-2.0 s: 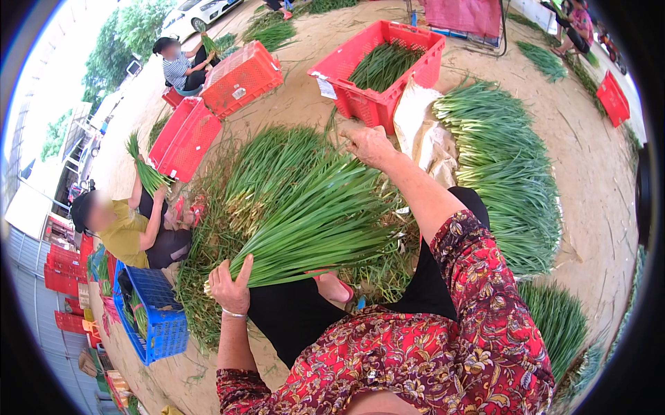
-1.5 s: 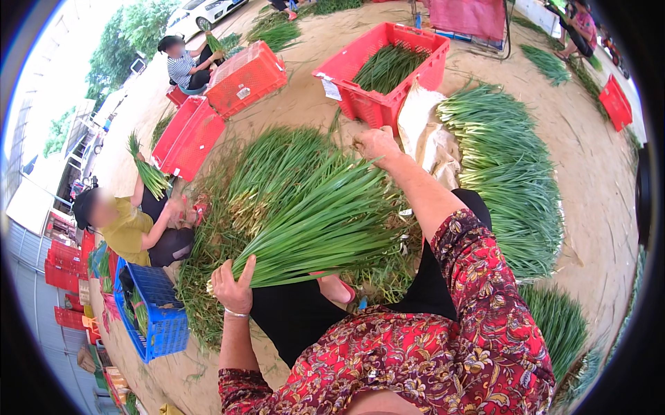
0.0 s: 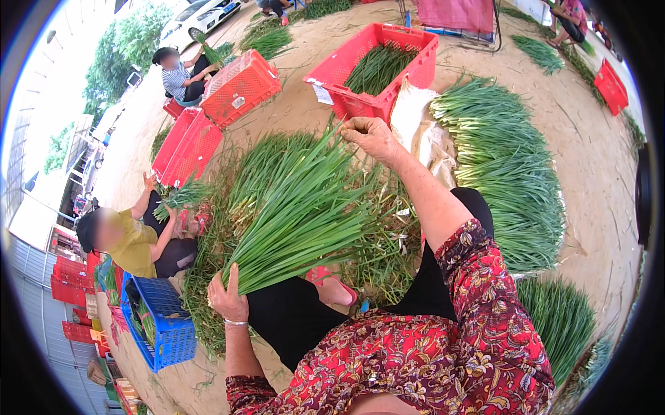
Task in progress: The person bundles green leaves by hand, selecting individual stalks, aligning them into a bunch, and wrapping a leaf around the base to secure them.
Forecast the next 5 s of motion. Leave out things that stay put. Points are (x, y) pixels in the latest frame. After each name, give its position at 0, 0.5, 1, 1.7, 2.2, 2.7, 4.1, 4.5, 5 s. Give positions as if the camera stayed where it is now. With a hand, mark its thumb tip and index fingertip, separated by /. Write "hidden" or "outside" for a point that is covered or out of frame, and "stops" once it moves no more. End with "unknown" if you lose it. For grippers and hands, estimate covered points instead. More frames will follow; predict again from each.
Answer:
bunch of trimmed green stalks: (291, 223) (297, 226) (297, 226) (295, 226) (284, 217) (280, 216) (275, 216) (265, 213) (264, 159)
left hand: (234, 281)/(233, 263) (237, 281)/(237, 262) (238, 280)/(237, 262) (239, 278)/(237, 261) (236, 278)/(226, 261) (235, 276)/(223, 260) (233, 278)/(218, 263) (224, 272)/(207, 256) (250, 236)/(229, 208)
right hand: (344, 134)/(340, 134) (351, 123)/(352, 126) (344, 128)/(334, 131) (337, 134)/(330, 135) (362, 121)/(363, 121) (355, 140)/(360, 142) (353, 137)/(358, 134) (355, 154)/(351, 152) (364, 214)/(362, 202)

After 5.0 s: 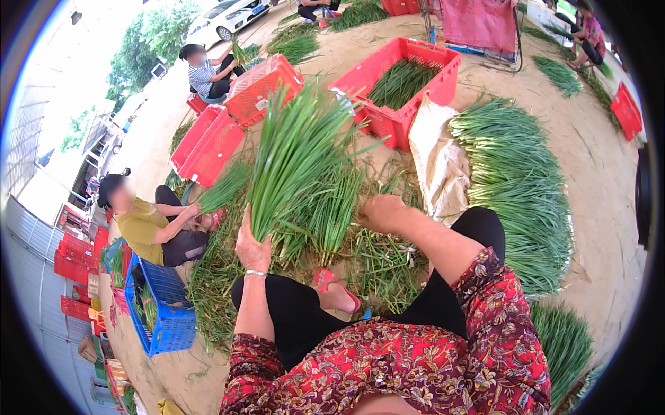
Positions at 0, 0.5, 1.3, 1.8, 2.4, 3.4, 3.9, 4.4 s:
bunch of trimmed green stalks: (286, 161) (331, 170) (360, 186) (331, 198) (348, 201) (356, 193) (360, 179) (289, 201)
left hand: (264, 233)/(247, 204) (303, 223)/(291, 178) (354, 239)/(328, 208) (360, 261)/(357, 224) (365, 266)/(370, 238) (368, 254)/(364, 244) (332, 230)/(323, 211) (243, 218)/(240, 197)
right hand: (376, 223)/(376, 211) (325, 265)/(329, 253) (346, 223)/(346, 214) (342, 254)/(343, 213) (409, 124)/(407, 119) (417, 137)/(414, 138) (413, 137)/(416, 155) (429, 136)/(434, 134)

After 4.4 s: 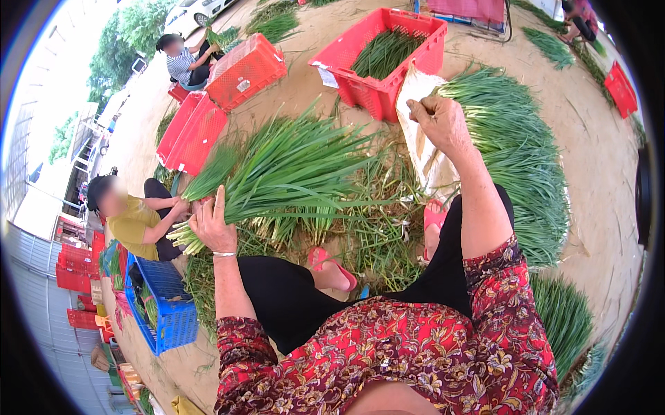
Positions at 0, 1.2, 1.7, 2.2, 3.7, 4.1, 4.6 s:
bunch of trimmed green stalks: (272, 184) (269, 152) (401, 95) (515, 165) hidden hidden hidden
single green stalk with white base: hidden hidden hidden hidden hidden (504, 171) (425, 131)
left hand: (228, 206)/(221, 185) (235, 201)/(229, 173) (348, 128)/(346, 110) (361, 187)/(362, 151) (352, 269)/(353, 252) (358, 193)/(361, 177) (422, 148)/(419, 125)
right hand: (415, 105)/(421, 103) (323, 190)/(321, 178) (349, 95)/(344, 107) (521, 149)/(517, 150) (484, 196)/(482, 190) (499, 170)/(499, 167) (438, 121)/(432, 118)

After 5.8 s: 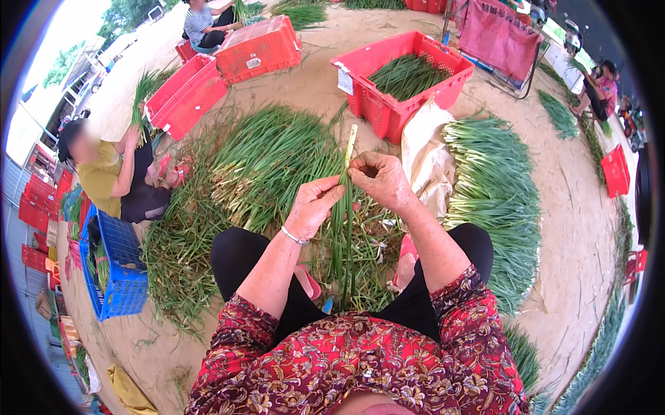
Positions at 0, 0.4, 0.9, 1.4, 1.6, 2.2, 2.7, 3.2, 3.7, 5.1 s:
single green stalk with white base: (344, 192) (339, 191) (348, 200) (343, 201) (344, 202) (342, 205) (313, 201) (341, 207) (341, 207) (326, 201)
left hand: (344, 187)/(352, 180) (342, 190)/(341, 180) (346, 197)/(347, 180) (341, 195)/(342, 186) (341, 197)/(341, 188) (346, 203)/(345, 194) (314, 192)/(315, 184) (340, 198)/(346, 190) (342, 198)/(350, 189) (322, 183)/(324, 179)
right hand: (353, 173)/(353, 172) (346, 180)/(351, 174) (354, 184)/(358, 183) (353, 190)/(354, 182) (352, 191)/(354, 184) (356, 194)/(363, 190) (396, 166)/(399, 162) (359, 178)/(357, 177) (361, 177)/(357, 177) (328, 169)/(329, 168)

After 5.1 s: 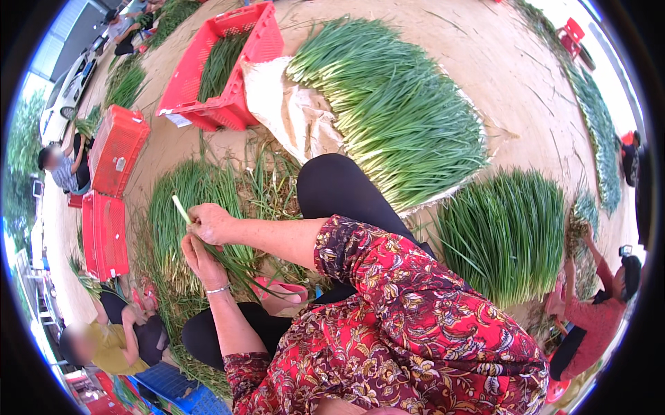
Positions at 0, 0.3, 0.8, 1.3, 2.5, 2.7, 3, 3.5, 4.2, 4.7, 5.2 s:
single green stalk with white base: (213, 247) (231, 114) (411, 105) hidden hidden hidden hidden hidden hidden hidden hidden
bunch of untrimmed green stalks: (229, 202) (229, 202) (229, 202) (229, 202) (219, 219) (219, 219) (218, 219) (220, 220) (219, 223) (181, 249) (211, 225)
left hand: (197, 237)/(199, 231) (234, 247)/(231, 243) (274, 278)/(272, 269) (258, 270)/(249, 267) (255, 266)/(230, 266) (258, 264)/(232, 264) (258, 259)/(230, 259) (267, 258)/(234, 256) (261, 255)/(244, 257) (223, 263)/(226, 258) (258, 284)/(225, 260)
right hand: (187, 227)/(190, 223) (235, 71)/(233, 67) (385, 131)/(383, 129) (377, 154)/(375, 144) (354, 188)/(354, 188) (370, 211)/(371, 211) (372, 201)/(372, 201) (329, 127)/(325, 123) (262, 203)/(262, 198) (215, 237)/(224, 231) (203, 229)/(210, 215)

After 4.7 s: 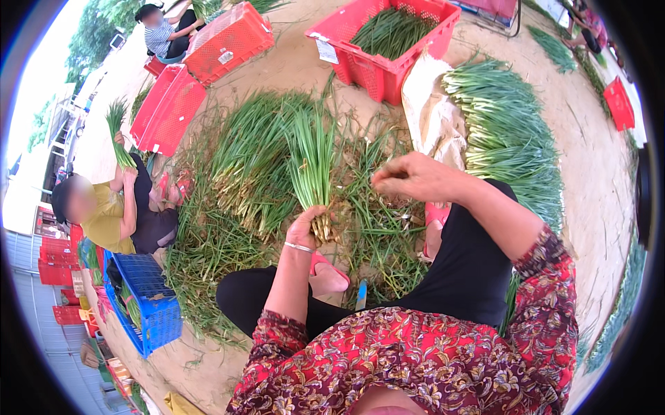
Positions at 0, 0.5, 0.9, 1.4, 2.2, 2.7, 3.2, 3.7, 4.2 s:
bunch of untrimmed green stalks: (311, 171) (375, 170) (399, 164) (374, 154) (377, 186) (372, 193) (293, 204) (339, 192) (350, 196)
left hand: (323, 208)/(326, 204) (357, 249)/(339, 209) (357, 249)/(355, 210) (368, 237)/(322, 196) (367, 238)/(339, 206) (329, 217)/(375, 208) (299, 200)/(303, 189) (359, 237)/(360, 221) (360, 241)/(360, 225)
right hand: (379, 187)/(378, 185) (362, 170)/(358, 159) (392, 146)/(387, 145) (356, 190)/(359, 174) (361, 204)/(361, 190) (346, 208)/(345, 199) (357, 282)/(349, 271) (356, 156)/(351, 97) (379, 140)/(377, 127)

